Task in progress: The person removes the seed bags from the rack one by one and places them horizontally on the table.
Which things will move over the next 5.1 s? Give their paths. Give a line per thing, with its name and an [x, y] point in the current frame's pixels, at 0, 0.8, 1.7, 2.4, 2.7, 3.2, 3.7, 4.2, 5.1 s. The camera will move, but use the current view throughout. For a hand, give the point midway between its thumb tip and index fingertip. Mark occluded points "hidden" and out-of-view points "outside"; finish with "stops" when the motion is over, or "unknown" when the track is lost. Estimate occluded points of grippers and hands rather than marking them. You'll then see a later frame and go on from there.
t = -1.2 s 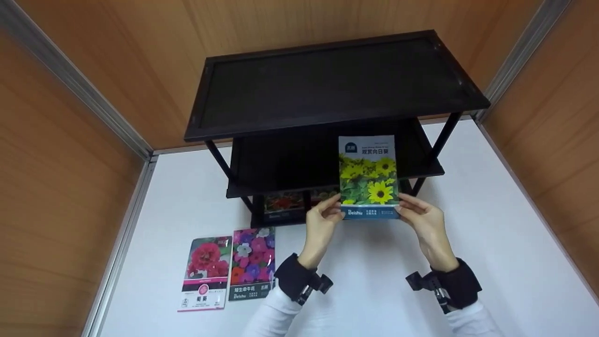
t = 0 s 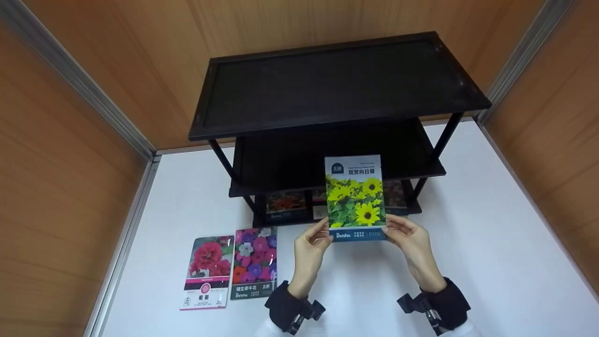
yellow sunflower seed packet: [356, 198] [343, 210] [331, 224] [319, 236] [314, 240] [308, 246] [304, 251] [303, 255] [301, 259]
left hand: [325, 227] [314, 241] [303, 255] [291, 268] [287, 270] [280, 274] [277, 276] [274, 280] [272, 282]
right hand: [383, 224] [370, 235] [356, 247] [343, 257] [338, 260] [329, 265] [325, 268] [323, 272] [320, 277]

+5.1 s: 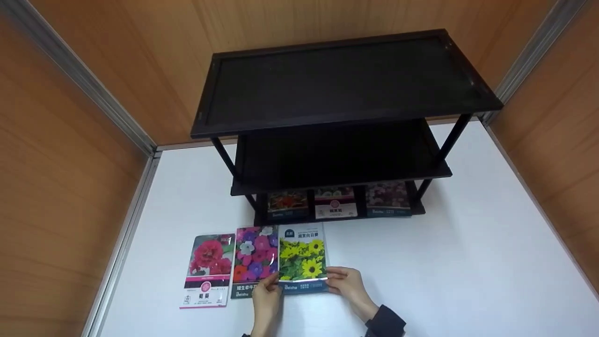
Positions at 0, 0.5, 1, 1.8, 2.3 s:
left hand: [273, 282] [273, 282] [275, 282] [276, 277] [276, 252]
right hand: [322, 277] [321, 277] [322, 277] [323, 274] [317, 253]

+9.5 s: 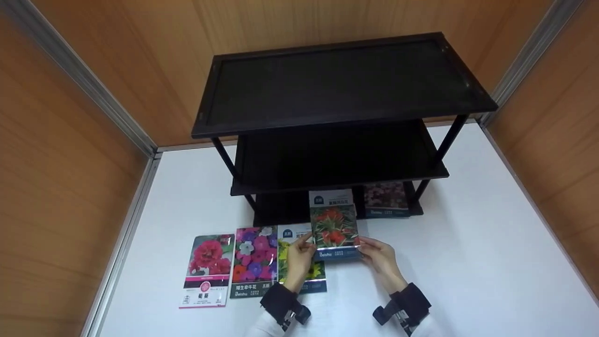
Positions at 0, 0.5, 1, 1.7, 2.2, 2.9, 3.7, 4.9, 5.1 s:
red-orange flower seed packet: [334, 226] [337, 231] [341, 236] [344, 244] [345, 249] [346, 253] stops
left hand: [310, 240] [313, 245] [315, 251] [320, 260] [320, 265] [320, 269] [321, 272] [312, 253] [312, 247]
right hand: [355, 243] [359, 248] [361, 253] [365, 261] [366, 267] [366, 272] [366, 272] [370, 261] [368, 252]

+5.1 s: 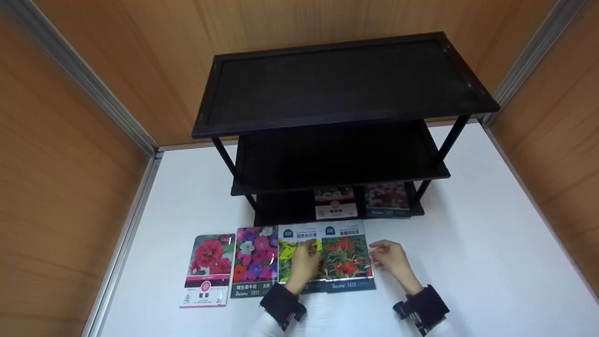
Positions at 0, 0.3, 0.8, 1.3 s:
left hand: [313, 247] [313, 235] [311, 215] [314, 205]
right hand: [369, 252] [366, 239] [358, 217] [351, 202]

